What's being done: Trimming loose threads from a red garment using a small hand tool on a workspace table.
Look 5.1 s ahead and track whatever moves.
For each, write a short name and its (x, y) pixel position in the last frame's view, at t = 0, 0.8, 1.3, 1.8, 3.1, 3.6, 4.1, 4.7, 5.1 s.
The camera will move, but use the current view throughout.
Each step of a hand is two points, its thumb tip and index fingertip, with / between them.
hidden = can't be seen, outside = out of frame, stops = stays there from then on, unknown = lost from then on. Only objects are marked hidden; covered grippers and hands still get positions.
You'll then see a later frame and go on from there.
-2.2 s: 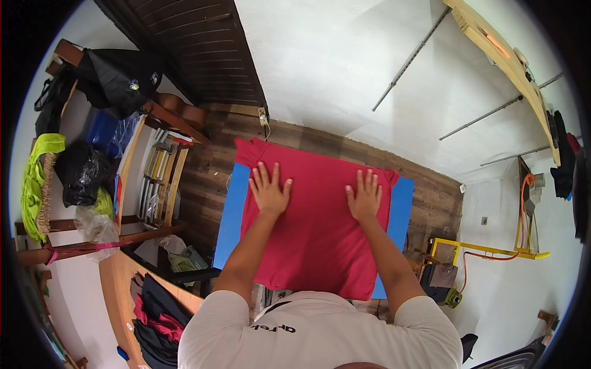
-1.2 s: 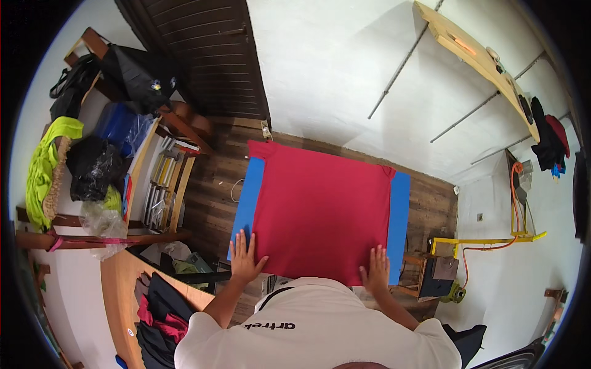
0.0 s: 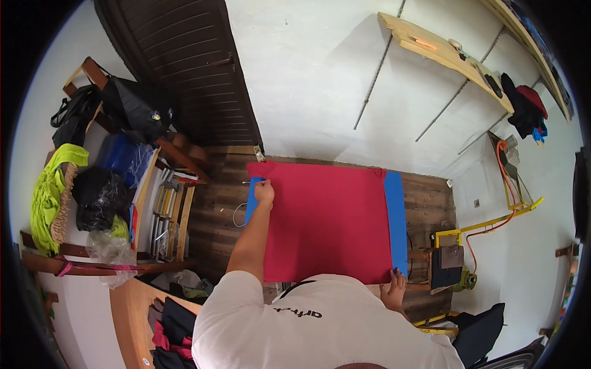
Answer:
red garment: (327, 221) (350, 212) (348, 235) (357, 239) (414, 224) (400, 220) (377, 224) (381, 226) (386, 225)
left hand: (268, 179)/(267, 180) (314, 234)/(317, 227) (318, 221)/(314, 227) (343, 215)/(331, 225) (415, 232)/(404, 237) (407, 242)/(399, 249) (363, 246)/(363, 256) (373, 261)/(367, 263) (379, 254)/(373, 258)
right hand: (383, 284)/(393, 271) (307, 244)/(290, 224) (330, 216)/(331, 216) (364, 197)/(366, 202) (440, 212)/(436, 220) (432, 222)/(429, 223) (445, 253)/(441, 260) (447, 249)/(442, 258) (448, 248)/(446, 256)

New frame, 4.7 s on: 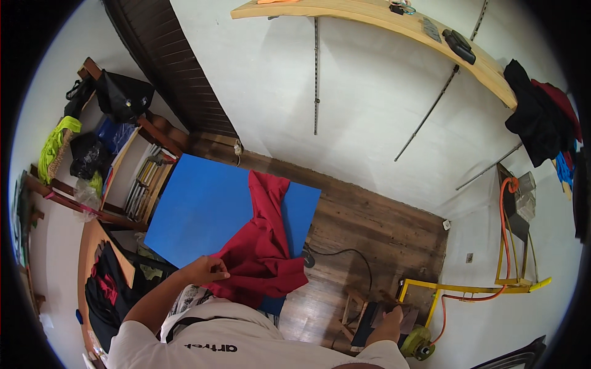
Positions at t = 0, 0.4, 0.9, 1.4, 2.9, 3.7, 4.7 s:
red garment: (260, 244) (260, 245) (260, 245) (258, 249) (254, 248) (251, 243) (244, 247)
dark brown cloth: (404, 316) (404, 316) (404, 316) (395, 318) (559, 235) (500, 238) (567, 170)
left hand: (227, 275)/(223, 275) (229, 271)/(224, 272) (227, 278)/(221, 279) (227, 281)/(220, 281) (224, 255)/(223, 262) (211, 258)/(210, 263) (205, 263)/(205, 266)
right hand: (401, 305)/(392, 313) (402, 305)/(396, 313) (388, 300)/(402, 302) (370, 307)/(398, 307) (555, 232)/(566, 234) (520, 248)/(522, 242) (573, 189)/(565, 189)

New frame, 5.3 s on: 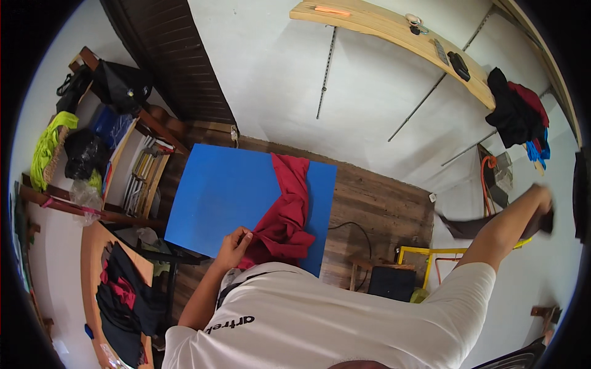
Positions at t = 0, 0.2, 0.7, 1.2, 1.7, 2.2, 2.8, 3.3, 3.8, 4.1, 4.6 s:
red garment: (284, 217) (286, 219) (285, 217) (284, 217) (282, 222) (271, 225) (215, 229) (192, 221) (191, 227) stops
dark brown cloth: (526, 224) (551, 160) (539, 137) (500, 244) (525, 82) (526, 97) stops
left hand: (250, 234)/(249, 238) (255, 234)/(253, 239) (252, 238)/(250, 243) (252, 232)/(251, 237) (248, 229)/(249, 234) (260, 221)/(259, 228) (196, 204)/(197, 211) (175, 205)/(178, 207) (187, 209)/(187, 211) (186, 210)/(184, 211) (184, 217)/(180, 218)
right hand: (542, 165)/(541, 160) (524, 112)/(522, 102) (528, 122)/(540, 151) (537, 255)/(534, 249) (530, 114)/(541, 125) (278, 227)/(276, 201) (221, 215)/(228, 212) (205, 204)/(207, 202) (196, 209)/(197, 210) (199, 209)/(201, 212) (203, 212)/(203, 215)

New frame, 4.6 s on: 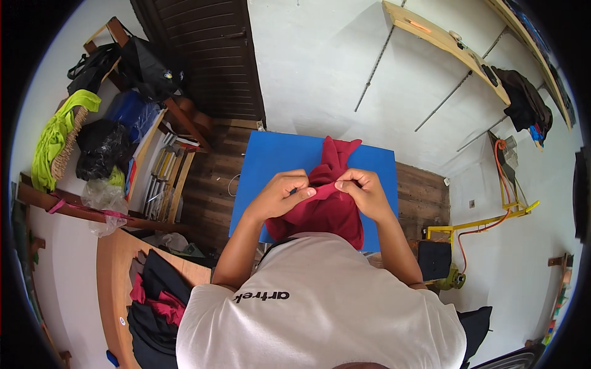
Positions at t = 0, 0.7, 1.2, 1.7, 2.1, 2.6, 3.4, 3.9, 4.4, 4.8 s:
left hand: (314, 192)/(301, 195) (304, 194)/(289, 198) (300, 198)/(286, 205) (300, 192)/(287, 202) (298, 191)/(286, 200) (294, 189)/(280, 203) (286, 180)/(277, 192) (282, 182)/(275, 195) (286, 184)/(277, 195) (284, 185)/(270, 192)
right hand: (338, 184)/(336, 187) (354, 183)/(352, 187) (359, 183)/(360, 187) (375, 178)/(374, 181) (380, 176)/(379, 181) (384, 172)/(383, 175) (386, 169)/(384, 168) (384, 168)/(382, 168) (399, 165)/(396, 165) (402, 163)/(399, 163)

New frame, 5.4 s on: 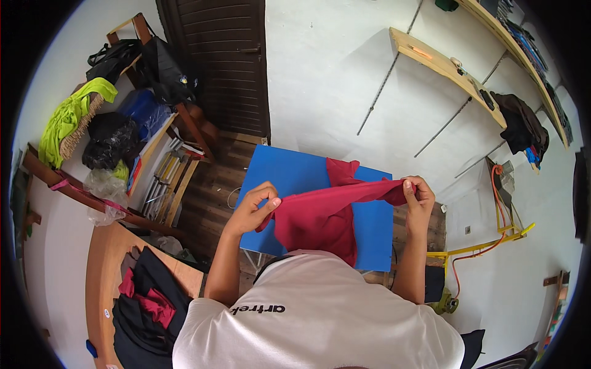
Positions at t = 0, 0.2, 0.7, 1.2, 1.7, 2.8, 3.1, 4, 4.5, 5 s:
red garment: (323, 214) (323, 213) (326, 210) (322, 204) (321, 208) (331, 205) (322, 205) (323, 196) stops
orange thread snips: (421, 54) (421, 54) (421, 54) (421, 54) (421, 54) (419, 54) (372, 88) (333, 200) (326, 208) (332, 207)
left hand: (281, 199)/(269, 208) (280, 200)/(270, 207) (281, 193)/(273, 202) (276, 182)/(275, 192) (263, 170)/(264, 183) (285, 208)/(289, 207) (288, 201)/(291, 190) (301, 214)/(306, 187) (302, 219)/(311, 189) (300, 220)/(311, 191)
right hand: (406, 181)/(403, 182) (409, 182)/(406, 182) (419, 181)/(415, 181) (418, 180)/(414, 181) (393, 206)/(391, 209) (417, 55)/(425, 56) (377, 88)/(371, 99) (329, 210)/(335, 213) (320, 213)/(330, 223) (325, 214)/(334, 224)

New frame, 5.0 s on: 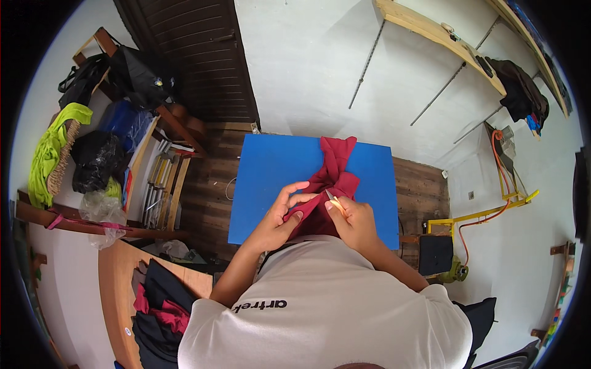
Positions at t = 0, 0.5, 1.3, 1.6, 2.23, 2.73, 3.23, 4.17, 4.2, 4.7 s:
red garment: (325, 187) (327, 189) (326, 198) (325, 195) (324, 189) (313, 201) (316, 200) (316, 203) (315, 203) (323, 202)
orange thread snips: (334, 201) (325, 211) (402, 85) (422, 24) (419, 23) stops
left hand: (302, 216)/(309, 184) (304, 216)/(304, 185) (282, 222)/(284, 204) (288, 229)/(286, 210) (286, 213)/(285, 200) (287, 191)/(287, 181) (286, 196)/(289, 188) (289, 203)/(281, 213) (283, 201)/(276, 212) (265, 204)/(254, 215)
right hand: (327, 206)/(338, 215) (319, 214)/(331, 218) (394, 88)/(398, 83) (416, 26)/(420, 21) (402, 24)/(408, 11) (307, 193)/(311, 196) (337, 188)/(337, 192) (330, 208)/(341, 207) (332, 206)/(344, 207) (373, 205)/(381, 199)

